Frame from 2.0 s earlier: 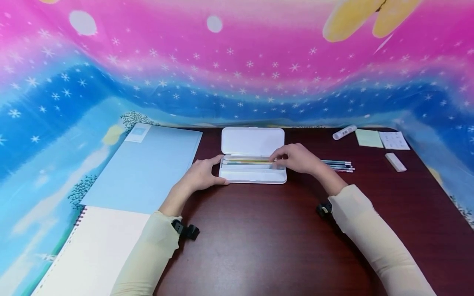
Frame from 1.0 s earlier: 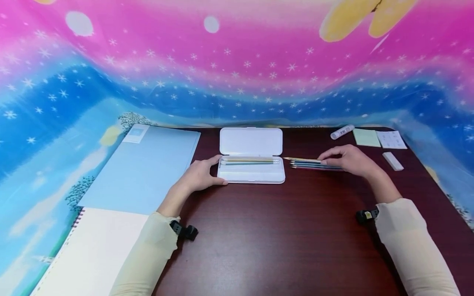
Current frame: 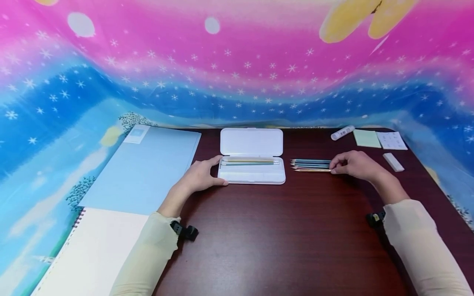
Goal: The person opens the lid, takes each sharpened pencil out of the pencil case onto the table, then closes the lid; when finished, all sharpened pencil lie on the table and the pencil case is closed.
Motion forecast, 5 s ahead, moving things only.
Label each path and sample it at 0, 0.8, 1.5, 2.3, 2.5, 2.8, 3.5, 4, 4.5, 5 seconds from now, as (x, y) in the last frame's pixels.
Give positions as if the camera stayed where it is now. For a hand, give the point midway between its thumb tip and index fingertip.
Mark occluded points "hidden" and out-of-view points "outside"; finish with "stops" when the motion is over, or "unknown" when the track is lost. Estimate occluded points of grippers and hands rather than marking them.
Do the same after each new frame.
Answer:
teal pencil: (250, 164) (250, 164) (250, 164) (251, 169) (250, 169) (257, 166) (298, 163) (315, 171) (320, 174) (324, 174)
right hand: (327, 170) (318, 164) (265, 161) (263, 170) (263, 169) (271, 165) (313, 163) (330, 170) (333, 174) (330, 168)

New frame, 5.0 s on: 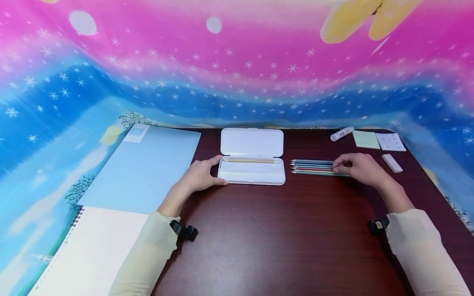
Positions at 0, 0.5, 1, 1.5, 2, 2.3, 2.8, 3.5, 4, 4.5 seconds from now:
yellow pencil: (251, 161) (251, 161) (251, 161) (251, 169) (258, 164) (279, 164) (309, 165) (322, 174) (322, 175) (316, 175)
right hand: (329, 169) (289, 159) (262, 164) (261, 171) (269, 165) (288, 163) (320, 167) (336, 175) (333, 175) (311, 155)

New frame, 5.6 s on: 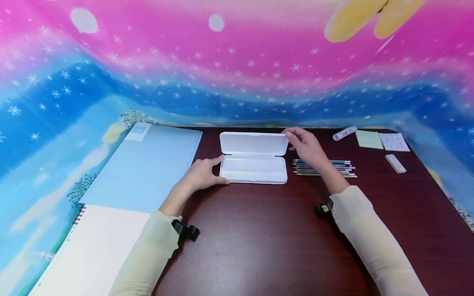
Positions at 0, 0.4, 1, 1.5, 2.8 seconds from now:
right hand: (280, 133) (279, 144) (278, 167) (274, 167) (274, 164)

